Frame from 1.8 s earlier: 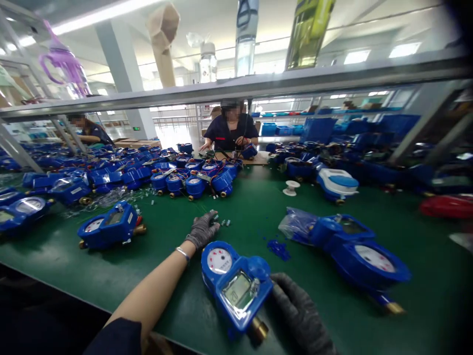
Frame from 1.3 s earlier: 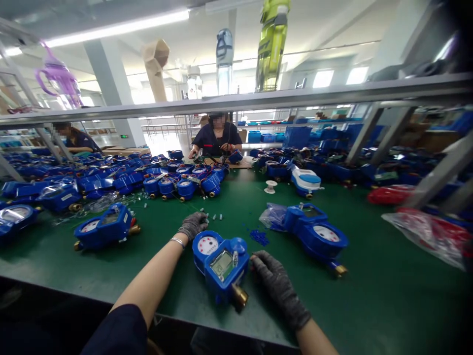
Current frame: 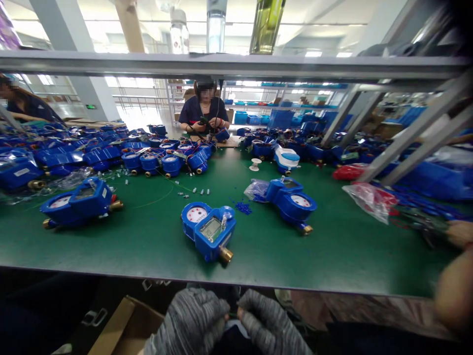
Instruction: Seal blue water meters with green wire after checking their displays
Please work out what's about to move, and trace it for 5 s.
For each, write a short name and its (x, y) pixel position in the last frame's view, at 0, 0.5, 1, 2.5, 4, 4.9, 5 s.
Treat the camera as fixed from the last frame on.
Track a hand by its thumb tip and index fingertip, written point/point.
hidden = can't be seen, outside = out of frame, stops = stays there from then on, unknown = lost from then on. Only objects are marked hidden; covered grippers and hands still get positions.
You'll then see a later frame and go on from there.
small clear seal with green wire: hidden (294, 301) (272, 293) (266, 295) (234, 265) (250, 264) (251, 265)
left hand: (222, 315)/(228, 308) (208, 237)/(206, 219) (211, 246)/(203, 230) (210, 246)/(201, 230) (217, 263)/(215, 257) (225, 281)/(229, 283) (229, 274)/(232, 274)
right hand: (245, 311)/(242, 306) (306, 301)/(302, 285) (275, 281)/(274, 272) (267, 295)/(271, 282) (234, 258)/(242, 271) (248, 266)/(248, 257) (250, 267)/(250, 258)

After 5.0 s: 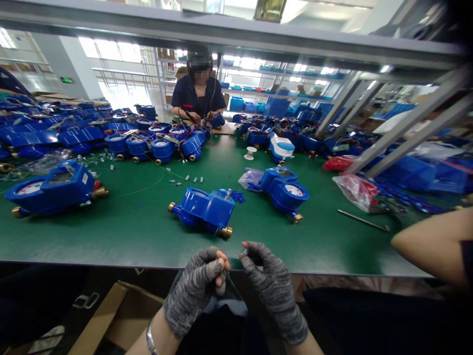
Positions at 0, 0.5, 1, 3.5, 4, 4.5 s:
small clear seal with green wire: (245, 252) (242, 256) (241, 257) (226, 247) (226, 240) (222, 235)
left hand: (223, 262)/(225, 262) (228, 251)/(226, 249) (227, 253)/(225, 250) (228, 241)/(225, 249) (231, 239)/(227, 244) (226, 236)/(224, 243)

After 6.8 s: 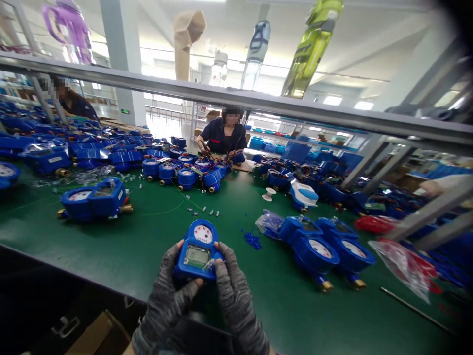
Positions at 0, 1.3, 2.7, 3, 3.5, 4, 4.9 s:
small clear seal with green wire: hidden hidden (260, 324) (257, 321) (254, 320) (226, 287) (233, 322)
left hand: (196, 273)/(179, 244) (214, 343)/(217, 345) (191, 321)/(193, 308) (194, 322)/(194, 295) (199, 325)/(194, 290) (208, 290)/(211, 292) (214, 318)/(211, 309)
right hand: (223, 259)/(218, 245) outside/(221, 353) (259, 293)/(265, 294) (255, 290)/(263, 292) (251, 288)/(258, 289) (223, 272)/(224, 273) (232, 328)/(234, 310)

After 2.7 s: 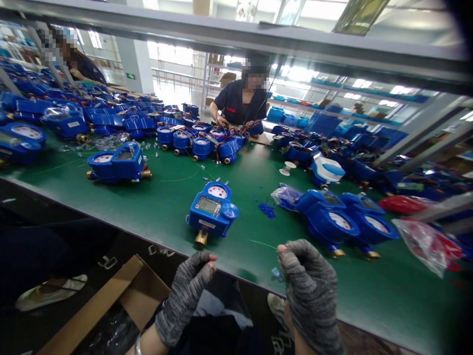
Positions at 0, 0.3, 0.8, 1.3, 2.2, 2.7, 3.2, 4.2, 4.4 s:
small clear seal with green wire: (276, 273) (274, 271) (271, 269) (244, 244) (251, 270) (247, 270) stops
left hand: (213, 265)/(212, 257) (215, 267)/(213, 248) (220, 269)/(213, 244) (228, 244)/(229, 246) (235, 265)/(231, 259) (239, 266)/(231, 265) (237, 266)/(232, 264) (240, 267)/(234, 266) (246, 273)/(239, 270)
right hand: (278, 250)/(283, 251) (275, 247)/(282, 249) (271, 245)/(276, 247) (242, 232)/(243, 233) (249, 274)/(250, 261) (241, 276)/(245, 263) stops

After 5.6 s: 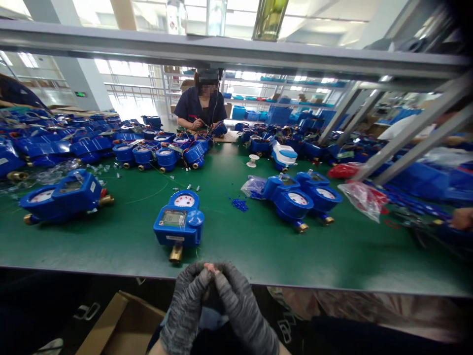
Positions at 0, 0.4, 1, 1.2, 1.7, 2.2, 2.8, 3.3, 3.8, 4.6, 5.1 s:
blue water meter: (179, 221) (179, 221) (179, 221) (179, 221) (179, 221) (179, 221) (179, 221) (189, 221) (156, 235) (109, 206) (77, 185)
small clear seal with green wire: (213, 270) (212, 267) (210, 260) (210, 259) (203, 256) (200, 257) (197, 250) (203, 251) (187, 245) hidden hidden
left hand: (213, 270)/(213, 270) (213, 265)/(212, 268) (210, 258)/(210, 272) (210, 257)/(207, 271) (205, 253)/(203, 267) (200, 254)/(199, 266) (197, 247)/(194, 266) (165, 224)/(154, 212) (133, 229)/(150, 228) unknown

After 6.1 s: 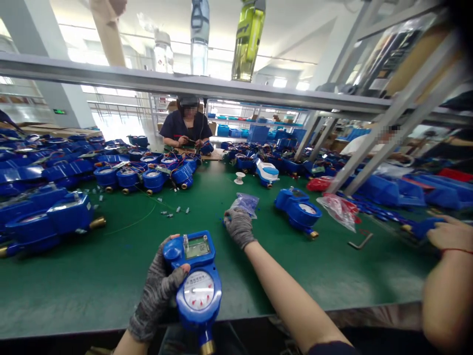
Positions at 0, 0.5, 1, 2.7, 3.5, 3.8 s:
left hand: (186, 263)/(176, 238) (188, 263)/(177, 238) (189, 262)/(178, 238) (182, 262)/(174, 240) (174, 258)/(173, 241) (175, 257)/(173, 240)
right hand: (227, 218)/(225, 217) (221, 227)/(219, 227) (218, 264)/(218, 271) (219, 200)/(220, 198) (178, 277)/(178, 285) (175, 297)/(176, 293)

